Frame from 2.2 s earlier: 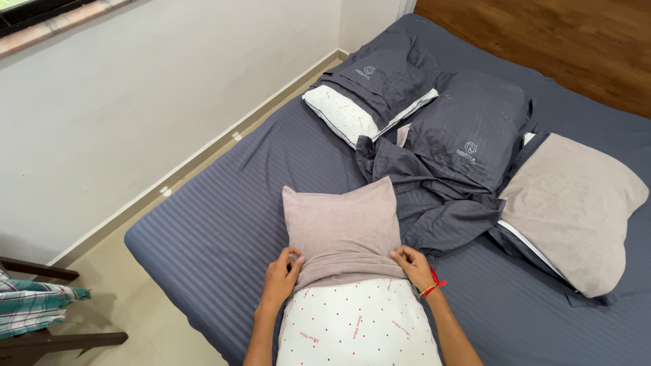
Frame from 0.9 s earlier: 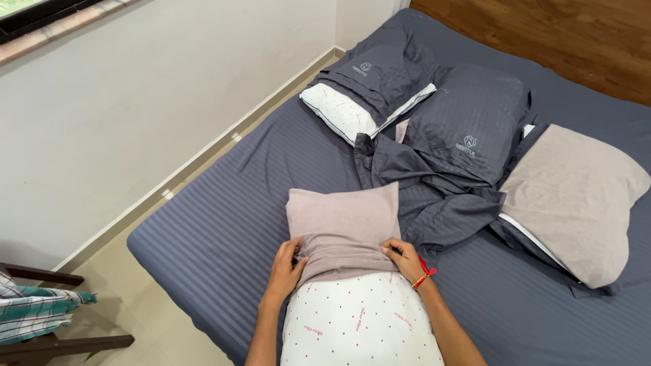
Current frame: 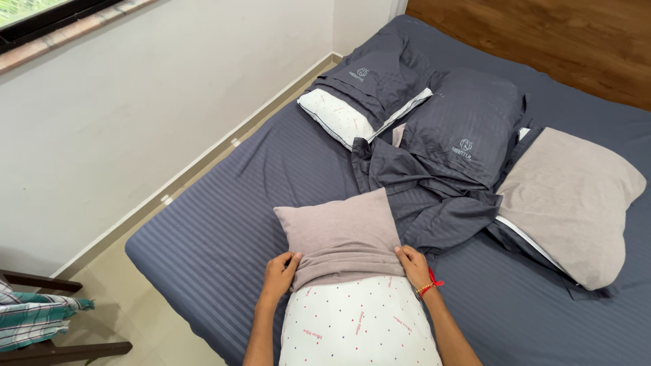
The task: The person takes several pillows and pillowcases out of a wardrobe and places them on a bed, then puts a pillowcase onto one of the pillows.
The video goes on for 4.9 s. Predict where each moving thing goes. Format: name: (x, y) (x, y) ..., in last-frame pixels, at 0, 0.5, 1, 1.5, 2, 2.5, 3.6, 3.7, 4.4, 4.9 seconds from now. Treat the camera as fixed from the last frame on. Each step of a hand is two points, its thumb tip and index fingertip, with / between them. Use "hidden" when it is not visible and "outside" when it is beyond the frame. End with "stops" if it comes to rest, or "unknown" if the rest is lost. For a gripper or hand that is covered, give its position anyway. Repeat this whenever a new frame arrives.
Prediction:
left hand: (301, 254)/(299, 263) (311, 256)/(309, 251) (309, 262)/(305, 245) (305, 263)/(305, 253) (301, 263)/(303, 260) (298, 259)/(297, 260) (331, 267)/(329, 264) (328, 264)/(323, 258) (306, 261)/(303, 274) (301, 262)/(296, 277)
right hand: (394, 248)/(399, 259) (373, 259)/(373, 250) (380, 258)/(381, 256) (389, 251)/(393, 253) (374, 256)/(378, 248) (383, 255)/(386, 257) (375, 260)/(376, 256) (374, 261)/(372, 250) (388, 254)/(398, 264) (395, 249)/(395, 264)

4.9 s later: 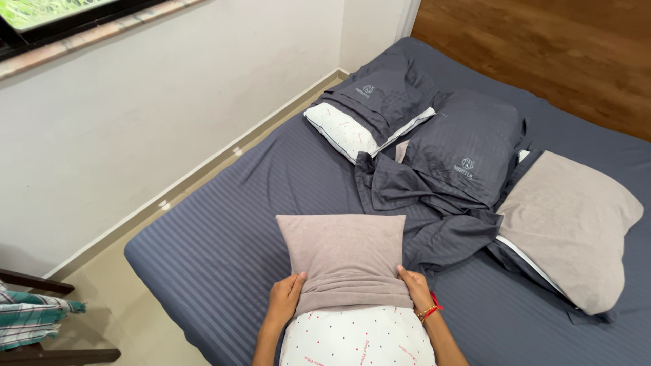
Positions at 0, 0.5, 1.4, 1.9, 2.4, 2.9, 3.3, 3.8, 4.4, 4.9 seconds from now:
white dotted pillow: (356, 336) (355, 341) (353, 338) (355, 340) (352, 345) (333, 321) (397, 302) (390, 293) (362, 316) (356, 311)
pinkish-beige pillowcase: (346, 258) (341, 260) (338, 257) (340, 259) (341, 262) (324, 214) (345, 205) (351, 208) (337, 234) (339, 227)
left hand: (305, 272)/(299, 287) (314, 282)/(314, 287) (291, 278)/(289, 290) (296, 283)/(297, 292) (296, 294)/(293, 290) (314, 249)/(315, 226) (373, 252)/(364, 226) (338, 229)/(339, 215) (340, 257)/(339, 252) (340, 256)/(339, 251)
right hand: (398, 265)/(397, 280) (374, 287)/(379, 292) (394, 273)/(400, 284) (384, 286)/(386, 281) (374, 300)/(383, 290) (367, 273)/(366, 263) (397, 242)/(390, 221) (398, 285)/(394, 275) (370, 273)/(370, 258) (363, 258)/(368, 249)

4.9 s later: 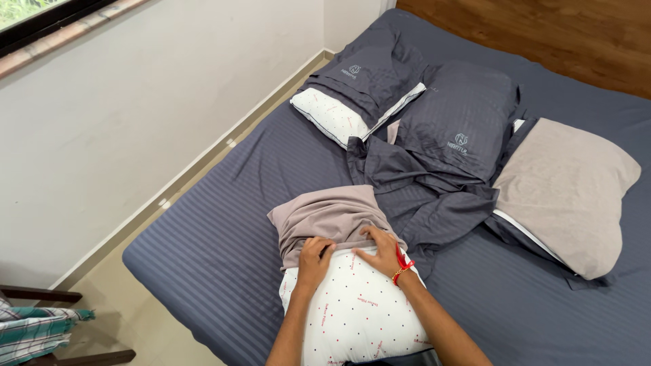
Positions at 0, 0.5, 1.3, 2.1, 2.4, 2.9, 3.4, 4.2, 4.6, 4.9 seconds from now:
white dotted pillow: (356, 301) (355, 305) (352, 310) (360, 309) (362, 313) (365, 316) (365, 323) (363, 332) stops
pinkish-beige pillowcase: (331, 220) (329, 223) (324, 226) (332, 234) (330, 241) (336, 240) (339, 246) (329, 248) (335, 251) (329, 249)
left hand: (335, 248)/(333, 244) (335, 256)/(332, 250) (336, 257)/(334, 253) (290, 292)/(282, 281) (283, 302)/(273, 289) (289, 295)/(284, 278) (290, 301)/(283, 281) (311, 279)/(308, 273) (314, 286)/(307, 276) (308, 275)/(304, 273)
right hand: (358, 247)/(363, 238) (360, 243)/(366, 248) (350, 255)/(353, 252) (403, 264)/(404, 250) (406, 269)/(411, 243) (412, 271)/(416, 242) (417, 286)/(410, 251) (392, 282)/(383, 270) (367, 267)/(371, 266) (365, 274)/(366, 268)

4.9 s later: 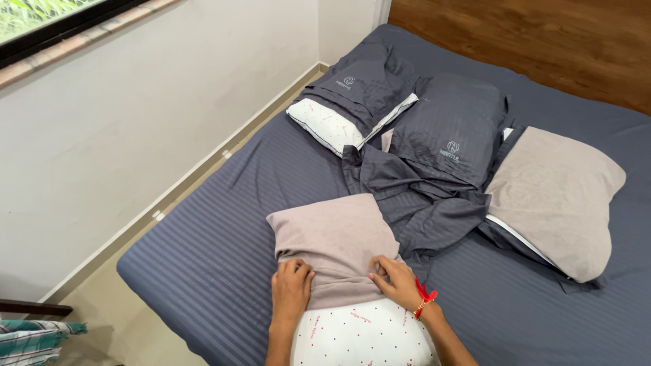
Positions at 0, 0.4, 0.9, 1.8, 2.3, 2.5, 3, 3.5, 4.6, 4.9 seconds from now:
white dotted pillow: (361, 333) (362, 337) (360, 338) (353, 325) (355, 329) (357, 335) (357, 331) (341, 303) (326, 304) (325, 300)
pinkish-beige pillowcase: (336, 249) (342, 251) (339, 247) (346, 243) (345, 245) (342, 247) (335, 246) (327, 225) (322, 225) (329, 223)
left hand: (314, 273)/(310, 271) (322, 285)/(315, 273) (313, 289)/(311, 287) (293, 278)/(293, 268) (307, 276)/(306, 272) (310, 284)/(307, 284) (306, 277)/(286, 250) (298, 275)/(286, 258) (378, 333)/(377, 269) (382, 299)/(370, 264)
right hand: (370, 276)/(372, 270) (371, 269)/(374, 271) (374, 267)/(377, 270) (399, 276)/(402, 278) (385, 283)/(390, 278) (395, 286)/(403, 289) (392, 274)/(398, 265) (370, 275)/(368, 265) (395, 267)/(392, 255) (402, 276)/(400, 263)

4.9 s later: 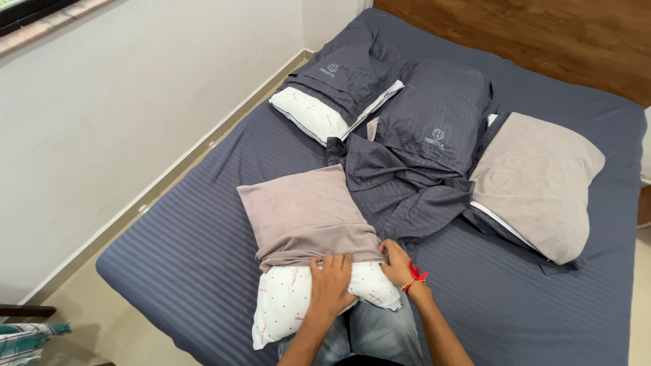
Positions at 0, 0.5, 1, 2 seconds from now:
white dotted pillow: (310, 295) (306, 289) (296, 291) (315, 309)
pinkish-beige pillowcase: (307, 219) (306, 219) (311, 226) (308, 234)
left hand: (365, 288)/(350, 254) (354, 271)/(341, 264) (346, 270)/(342, 262) (266, 306)/(263, 295)
right hand: (385, 262)/(382, 249) (383, 265)/(387, 251) (382, 288)/(388, 267) (371, 285)/(360, 279)

